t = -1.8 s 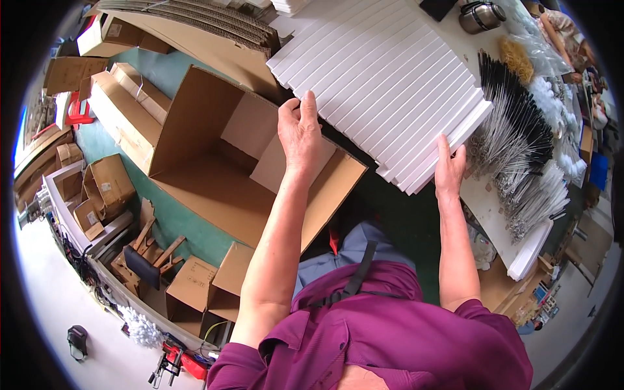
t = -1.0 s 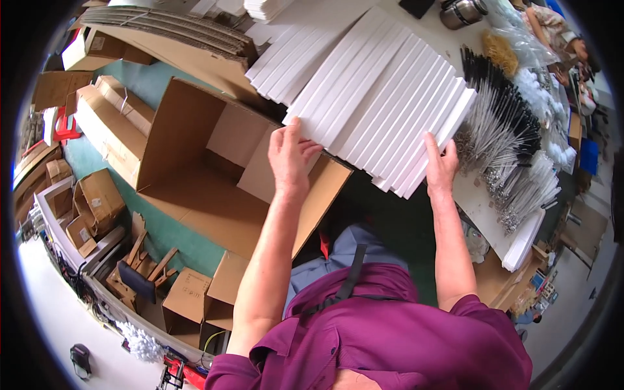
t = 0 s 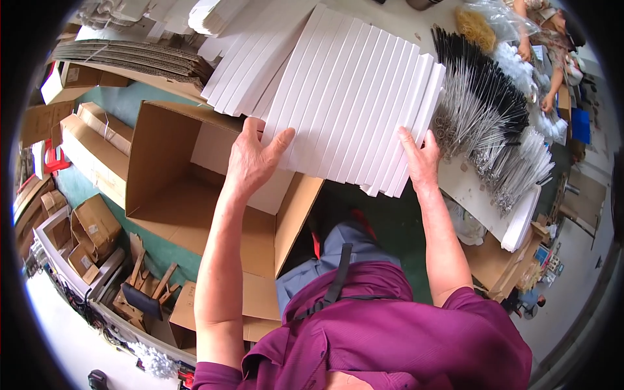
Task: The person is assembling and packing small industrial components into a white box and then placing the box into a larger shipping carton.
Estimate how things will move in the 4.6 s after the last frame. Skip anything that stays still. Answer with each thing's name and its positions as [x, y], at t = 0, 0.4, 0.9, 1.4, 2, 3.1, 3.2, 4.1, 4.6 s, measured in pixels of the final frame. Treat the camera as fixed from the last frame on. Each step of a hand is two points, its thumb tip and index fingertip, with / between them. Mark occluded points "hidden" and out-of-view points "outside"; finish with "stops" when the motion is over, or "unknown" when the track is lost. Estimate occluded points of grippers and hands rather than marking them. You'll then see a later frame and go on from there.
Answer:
bunch of slim white boxes: [355, 102] [356, 104] [373, 108] [397, 101] [273, 195] [212, 178] [212, 173] [214, 159] [217, 155]
left hand: [293, 132]/[263, 128] [304, 128]/[268, 131] [321, 125]/[316, 128] [346, 179]/[328, 155] [240, 305]/[222, 274] [180, 193]/[186, 197] [182, 185]/[187, 189] [189, 167]/[190, 168] [191, 164]/[192, 163]
right hand: [402, 129]/[409, 129] [411, 124]/[410, 127] [436, 114]/[415, 111] [467, 131]/[446, 124] [356, 212]/[343, 193] [238, 169]/[234, 175] [237, 166]/[235, 173] [236, 159]/[234, 164] [237, 157]/[237, 162]

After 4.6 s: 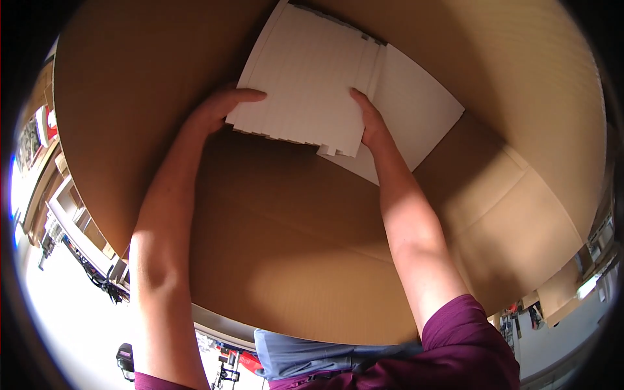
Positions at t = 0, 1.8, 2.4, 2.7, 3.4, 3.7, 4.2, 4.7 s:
bunch of slim white boxes: [310, 80] [309, 79] [317, 79] [316, 79] [317, 80] [315, 83] [323, 80] [314, 82]
left hand: [263, 95]/[262, 91] [264, 77]/[248, 86] [261, 73]/[246, 87] [260, 70]/[248, 87] [261, 77]/[253, 85] [259, 93]/[254, 93] [263, 100]/[253, 118] [245, 107]/[254, 117]
right hand: [351, 89]/[343, 94] [360, 79]/[363, 98] [359, 79]/[362, 99] [359, 79]/[363, 100] [359, 81]/[366, 102] [353, 81]/[353, 110] [362, 82]/[361, 108] [348, 88]/[353, 121]

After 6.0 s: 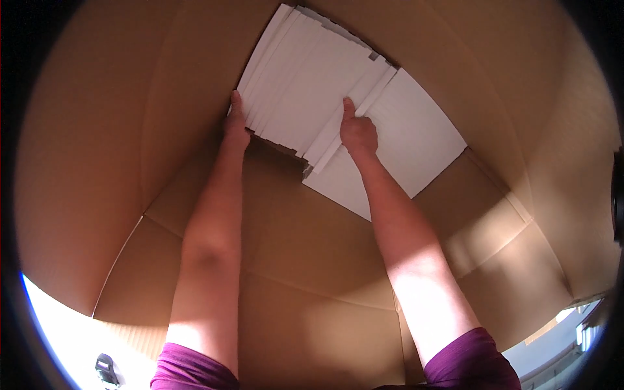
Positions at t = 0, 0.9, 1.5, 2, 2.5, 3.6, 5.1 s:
bunch of slim white boxes: [312, 86] [313, 95] [307, 97] [303, 92] [300, 90] [316, 88] [315, 91]
left hand: [233, 93]/[243, 101] [236, 91]/[246, 98] [235, 88]/[245, 96] [234, 86]/[244, 91] [232, 86]/[242, 89] [240, 90]/[249, 99] [254, 91]/[241, 110]
right hand: [346, 100]/[350, 127] [339, 114]/[347, 139] [332, 121]/[336, 147] [315, 151]/[324, 158] [310, 159]/[312, 165] [337, 119]/[354, 104] [305, 13]/[313, 15]

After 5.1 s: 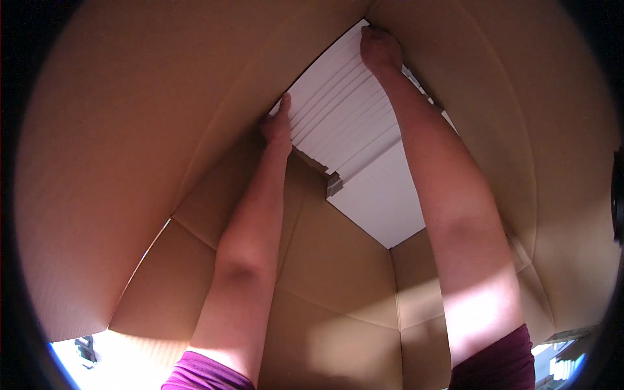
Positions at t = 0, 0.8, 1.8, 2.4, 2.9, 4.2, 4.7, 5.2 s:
bunch of slim white boxes: [349, 109] [353, 102] [331, 103] [353, 105] stops
left hand: [288, 96]/[267, 111] [293, 87]/[274, 103] [271, 114]/[280, 123] [293, 127]/[303, 127] [302, 121]/[294, 131] [274, 116]/[276, 126] [315, 134]/[322, 144] [355, 164]/[340, 165]
right hand: [359, 29]/[363, 33] [368, 26]/[379, 36] [390, 167]/[422, 152] [406, 170]/[432, 159] [405, 170]/[434, 157] [404, 169]/[432, 157] stops

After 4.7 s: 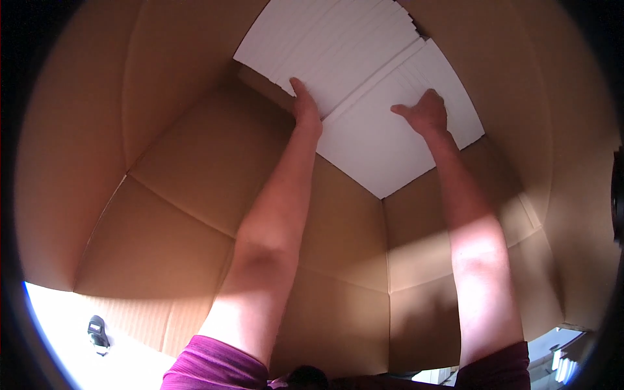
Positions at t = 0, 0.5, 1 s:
left hand: [291, 78]/[304, 90] [337, 105]/[323, 109] [342, 106]/[327, 113]

